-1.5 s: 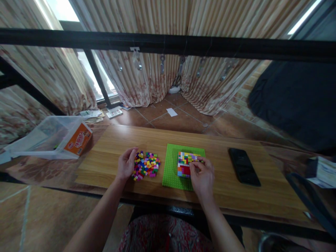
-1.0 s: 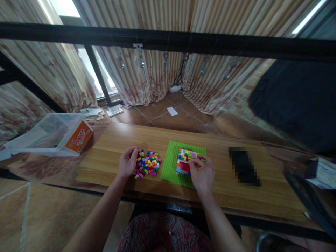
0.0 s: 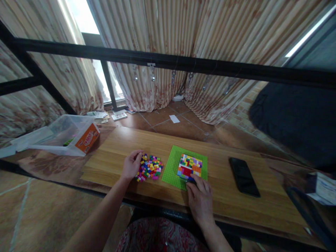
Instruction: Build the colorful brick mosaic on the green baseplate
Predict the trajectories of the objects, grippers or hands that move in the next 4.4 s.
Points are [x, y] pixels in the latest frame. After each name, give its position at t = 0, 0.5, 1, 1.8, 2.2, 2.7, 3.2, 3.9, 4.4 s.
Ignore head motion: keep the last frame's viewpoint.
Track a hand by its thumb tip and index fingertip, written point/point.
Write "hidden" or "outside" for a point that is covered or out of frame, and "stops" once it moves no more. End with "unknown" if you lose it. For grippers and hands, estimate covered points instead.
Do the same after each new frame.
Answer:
small toy brick: hidden hidden [158, 174] [181, 174] [196, 169] [193, 168] stops
right hand: [190, 186]/[186, 185] [183, 183]/[180, 181] [160, 175]/[158, 174] [186, 178]/[181, 175] [198, 172]/[196, 170] [195, 168]/[192, 167] stops

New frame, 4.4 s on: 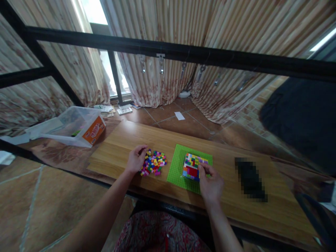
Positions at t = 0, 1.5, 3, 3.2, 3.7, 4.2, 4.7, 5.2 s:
right hand: [200, 166]/[199, 165] [205, 169]/[202, 169] [202, 163]/[203, 160] [213, 166]/[212, 163] [172, 171]/[168, 169] [167, 165]/[163, 162] [165, 162]/[163, 162] [166, 158]/[163, 159]

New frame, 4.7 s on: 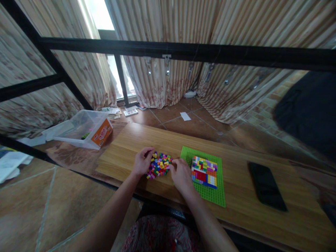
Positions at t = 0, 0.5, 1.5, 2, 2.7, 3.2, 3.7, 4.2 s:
small pink brick: hidden [170, 160] [214, 170] [211, 169] [214, 170] [215, 167] stops
right hand: [171, 165]/[170, 165] [172, 160]/[169, 162] [218, 172]/[215, 171] [215, 172]/[215, 168] [216, 171]/[217, 167] [217, 168]/[218, 167] stops

